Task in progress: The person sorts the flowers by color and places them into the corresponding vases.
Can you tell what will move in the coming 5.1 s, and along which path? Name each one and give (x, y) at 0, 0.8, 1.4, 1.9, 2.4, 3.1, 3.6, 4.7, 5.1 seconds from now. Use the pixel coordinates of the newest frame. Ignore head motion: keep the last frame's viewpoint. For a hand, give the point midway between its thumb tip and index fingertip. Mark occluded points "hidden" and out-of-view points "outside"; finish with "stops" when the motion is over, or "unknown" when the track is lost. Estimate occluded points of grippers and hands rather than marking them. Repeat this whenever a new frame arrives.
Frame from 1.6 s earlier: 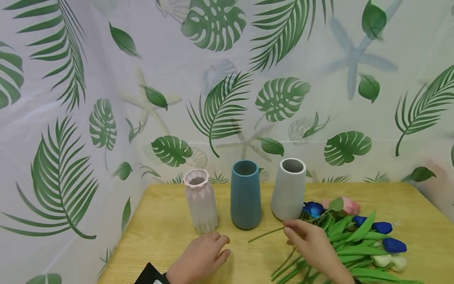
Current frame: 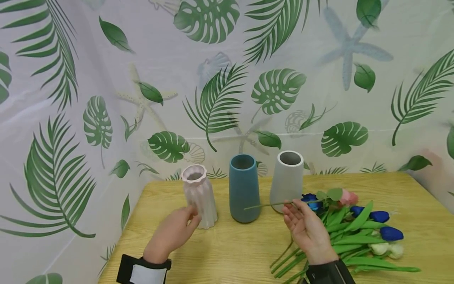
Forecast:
pink rose: (331, 198) (345, 213) (324, 260) (275, 217) (219, 186) (166, 157) stops
left hand: (209, 210) (205, 193) stops
right hand: (296, 193) (267, 193) (249, 201) (218, 182) unknown

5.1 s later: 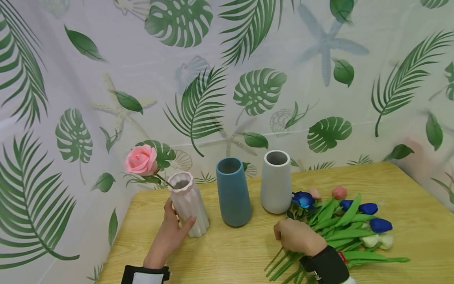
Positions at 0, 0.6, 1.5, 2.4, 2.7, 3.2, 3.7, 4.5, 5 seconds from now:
pale pink tulip: (315, 195) (315, 195) (315, 195) (315, 195) (315, 195) (314, 196) (311, 214) (307, 216) (304, 214)
blue rose: (299, 207) (298, 208) (296, 208) (296, 207) (297, 207) (287, 213) stops
right hand: (282, 232) (286, 236) (280, 236) (281, 230) (282, 237) (285, 249) (276, 230) (274, 208) (274, 204)

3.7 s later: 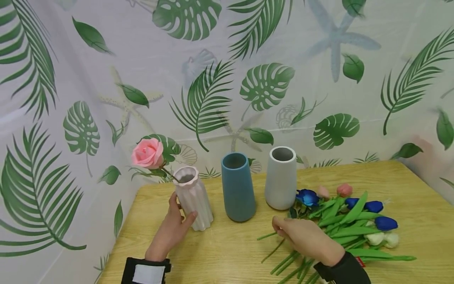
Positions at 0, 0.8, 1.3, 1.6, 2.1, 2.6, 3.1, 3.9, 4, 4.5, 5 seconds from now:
pale pink tulip: (316, 211) (312, 213) (309, 211) (303, 211) (301, 209) (304, 206) (303, 218) (248, 203) (241, 200) (206, 173) (201, 168)
right hand: (280, 226) (278, 205) (279, 201) (277, 203) (291, 199) (276, 200) (259, 202) (216, 184) (210, 182) (198, 168) (203, 183)

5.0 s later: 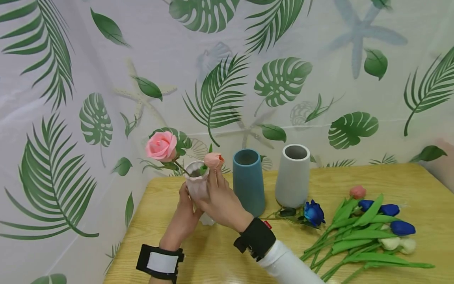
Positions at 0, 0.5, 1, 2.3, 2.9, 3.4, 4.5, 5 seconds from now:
blue rose: (304, 215) (304, 215) (313, 216) (310, 223) stops
left hand: (207, 187) (208, 187) (208, 188) (208, 189) (206, 193) (205, 200) (226, 228) (239, 210)
right hand: (213, 178) (223, 198) (272, 209) (276, 225) (270, 231) (270, 223) (278, 207) (276, 201)

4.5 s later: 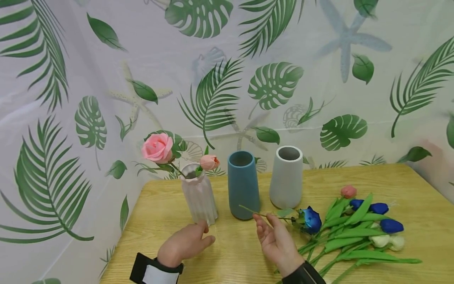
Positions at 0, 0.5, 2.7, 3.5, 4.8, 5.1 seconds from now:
blue rose: (298, 220) (299, 219) (239, 157) stops
left hand: (221, 229) (234, 211) (243, 185) (242, 187) (236, 192) (236, 192)
right hand: (272, 208) (270, 201) (249, 157) (263, 187) (303, 235) (306, 236)

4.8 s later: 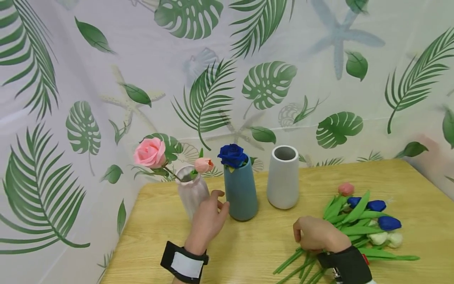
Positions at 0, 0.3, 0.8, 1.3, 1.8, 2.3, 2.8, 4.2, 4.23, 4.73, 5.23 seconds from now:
blue tulip: (370, 207) (364, 211) (348, 214) (333, 211) (332, 212) (322, 210) (321, 209) (315, 234) (314, 236) (302, 220) (275, 185)
left hand: (233, 193) (233, 194) (234, 196) (233, 198) (235, 199) (234, 200) (235, 200) (239, 186) stops
right hand: (302, 235) (305, 236) (287, 220) (284, 193) (295, 198) (289, 197) (295, 198) (277, 194) (276, 193) (269, 179) unknown

